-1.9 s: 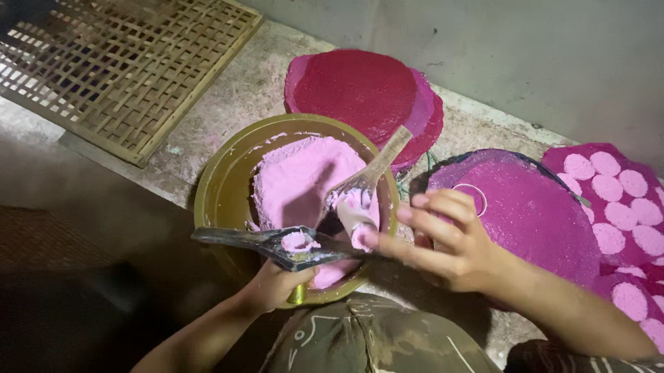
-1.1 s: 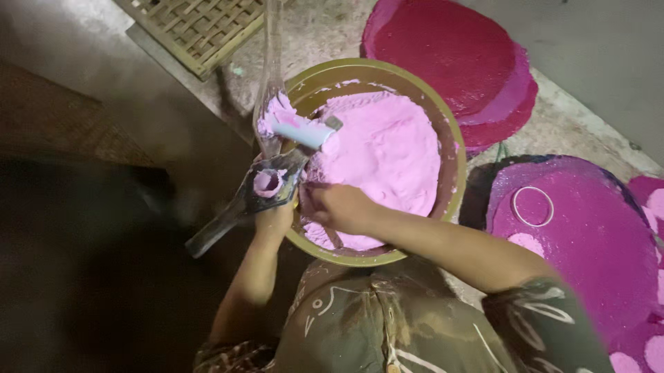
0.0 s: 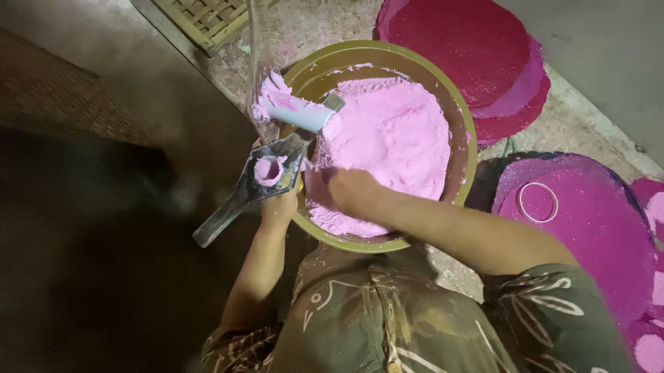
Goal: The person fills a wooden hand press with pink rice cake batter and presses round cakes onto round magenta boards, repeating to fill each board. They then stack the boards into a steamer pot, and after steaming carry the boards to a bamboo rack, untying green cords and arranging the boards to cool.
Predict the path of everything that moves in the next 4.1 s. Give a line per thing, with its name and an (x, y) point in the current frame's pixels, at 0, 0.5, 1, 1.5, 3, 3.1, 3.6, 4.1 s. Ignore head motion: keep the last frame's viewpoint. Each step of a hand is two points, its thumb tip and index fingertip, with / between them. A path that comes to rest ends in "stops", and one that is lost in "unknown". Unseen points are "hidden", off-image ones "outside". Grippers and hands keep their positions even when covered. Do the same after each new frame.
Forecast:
wooden hand press with brass barrel: (274, 155) (272, 154) (294, 142) (399, 160) (390, 151) (385, 159) (383, 151) (385, 147)
wooden-handled batter knife: hidden (374, 209) (403, 230) (417, 168) (402, 160) (392, 177) (384, 172) (382, 170)
left hand: (297, 170)/(299, 172) (296, 166)/(287, 153) (315, 145)/(299, 130) (407, 175)/(403, 143) (384, 151)/(388, 122) (394, 168)/(403, 144) (379, 175)/(396, 127) (379, 165)/(396, 110)
right hand: (312, 194)/(324, 184) (375, 219)/(359, 201) (453, 257)/(425, 238) (462, 192)/(454, 180) (446, 186)/(434, 167) (428, 195)/(420, 174) (403, 202)/(425, 171) (421, 189)/(428, 168)

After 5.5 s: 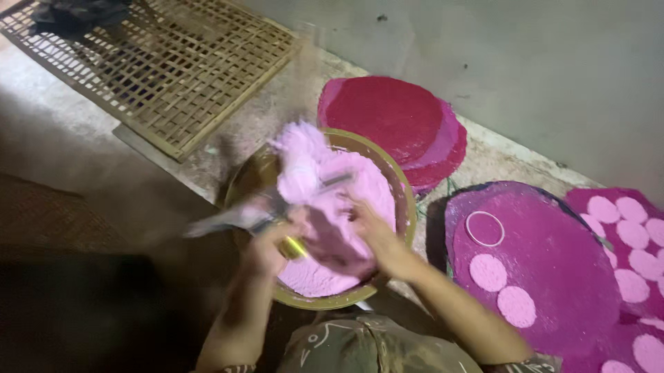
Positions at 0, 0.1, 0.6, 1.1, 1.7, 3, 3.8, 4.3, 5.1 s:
wooden hand press with brass barrel: (285, 197) (368, 228) (517, 357) (582, 331) outside (588, 301) (549, 242) (555, 243) (551, 239)
round magenta board on dark tray: (534, 264) (534, 264) (534, 264) (534, 264) (524, 260) (544, 250) stops
left hand: (297, 226)/(303, 215) (350, 272)/(373, 254) (497, 359)/(501, 326) (541, 333)/(549, 308) (461, 240)/(462, 236) (550, 207)/(561, 207) (480, 178)/(492, 175) (495, 184)/(503, 182) (489, 177)/(500, 179)
right hand: (349, 230)/(343, 194) (452, 211)/(396, 174) outside outside/(597, 331) outside/(662, 345) (630, 367)/(559, 332) (588, 264)/(570, 301) (590, 262)/(589, 300) (583, 259)/(576, 286)

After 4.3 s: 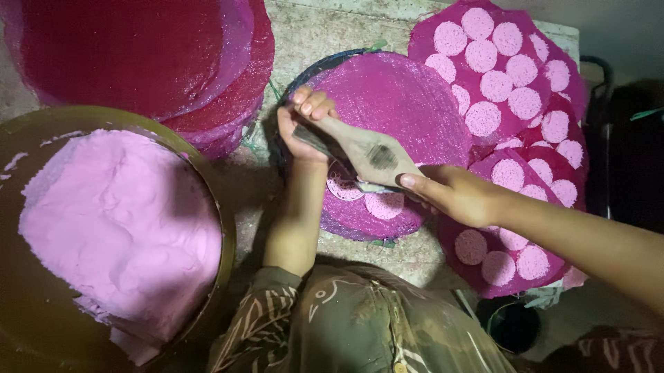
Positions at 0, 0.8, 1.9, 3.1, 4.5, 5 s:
wooden hand press with brass barrel: (371, 161) (367, 158) (494, 183) (525, 191) (398, 193) (359, 173)
white ring mold: (345, 181) (345, 181) (360, 187) (350, 142) hidden hidden
left hand: (292, 108)/(297, 104) (280, 103)/(292, 101) (344, 196)/(344, 164) (340, 160)/(308, 104) (281, 121)/(327, 129) (248, 122)/(276, 135)
right hand: (402, 177)/(418, 203) (396, 176)/(405, 192) (517, 245)/(478, 187) (535, 254)/(494, 202) (430, 199)/(424, 225) (383, 189)/(394, 194)

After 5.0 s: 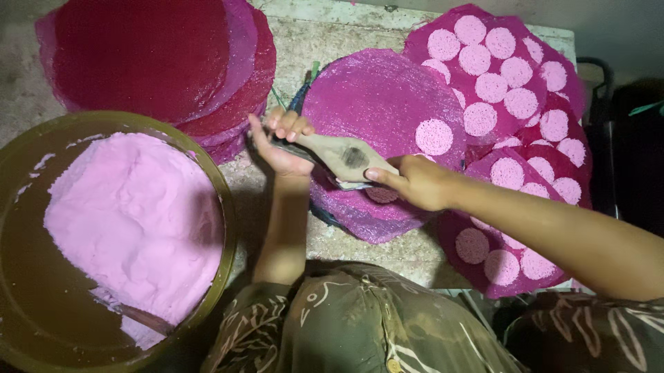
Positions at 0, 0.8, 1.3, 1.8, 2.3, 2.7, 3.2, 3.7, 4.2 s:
wooden hand press with brass barrel: (349, 161) (350, 155) (352, 140) (402, 145) (482, 173) outside outside (75, 288) (25, 305)
white ring mold: hidden (344, 172) (344, 172) (346, 168) (338, 131) (328, 121) stops
left hand: (246, 116)/(271, 127) (264, 105)/(281, 122) (261, 95)/(281, 110) (356, 193)/(342, 141) (371, 174)/(363, 94) outside/(464, 351) outside/(172, 331) (131, 327)/(130, 309) (72, 297)/(70, 293)
right hand: (370, 174)/(384, 182) (367, 165)/(385, 173) (372, 155)/(388, 154) (438, 183)/(415, 164) (480, 224)/(465, 219) (434, 348)/(437, 297) outside/(396, 370) (91, 239)/outside (107, 285)/(106, 262)

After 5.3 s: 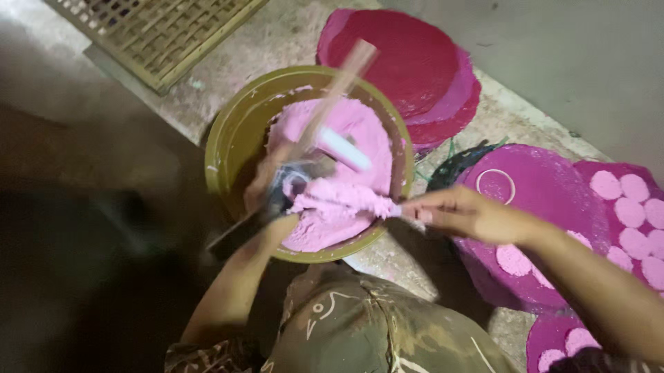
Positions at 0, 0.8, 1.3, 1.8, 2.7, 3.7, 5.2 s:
wooden hand press with brass barrel: (301, 174) (348, 168) (325, 166) (327, 172) (283, 137) (490, 244) outside
wooden-handled batter knife: (379, 207) (370, 178) (368, 177) (367, 186) (335, 193) (311, 177) (311, 177)
round magenta board on dark tray: (531, 226) (531, 226) (531, 226) (531, 226) (531, 226) (531, 226) (516, 227)
left hand: (309, 181)/(293, 150) (339, 174)/(340, 134) (324, 177)/(329, 150) (327, 180)/(326, 133) (303, 142)/(269, 106) (456, 286)/(468, 271) (456, 211)/(451, 188)
right hand: (419, 219)/(397, 211) (411, 206)/(396, 177) (446, 205)/(425, 179) (447, 220)/(419, 186) (371, 216)/(357, 190) (656, 241)/(638, 145) (609, 372)/(595, 318)

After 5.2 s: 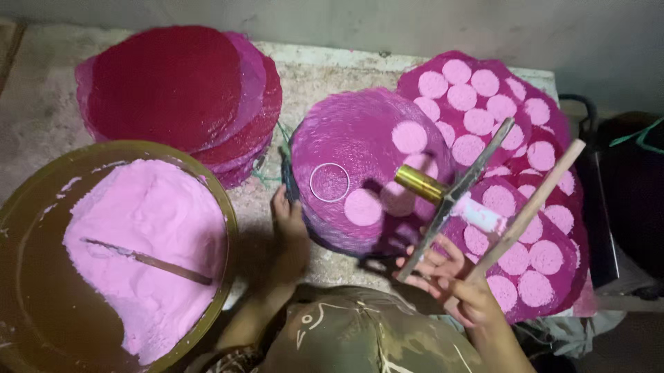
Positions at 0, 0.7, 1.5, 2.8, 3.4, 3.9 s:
wooden hand press with brass barrel: (469, 207) (394, 222) (424, 204) (359, 174) (346, 181) (354, 170)
white ring mold: (329, 181) (335, 189) (341, 198) (335, 194) stops
left hand: (300, 199)/(284, 180) (365, 202)/(359, 171) (355, 207)/(334, 153) (287, 128)/(296, 129) (283, 132)/(289, 134) (283, 118)/(292, 123)
right hand: (443, 283)/(428, 233) (404, 295)/(388, 254) (441, 270)/(412, 233) (383, 188)/(398, 213) (370, 194)/(380, 220) (376, 187)/(383, 197)

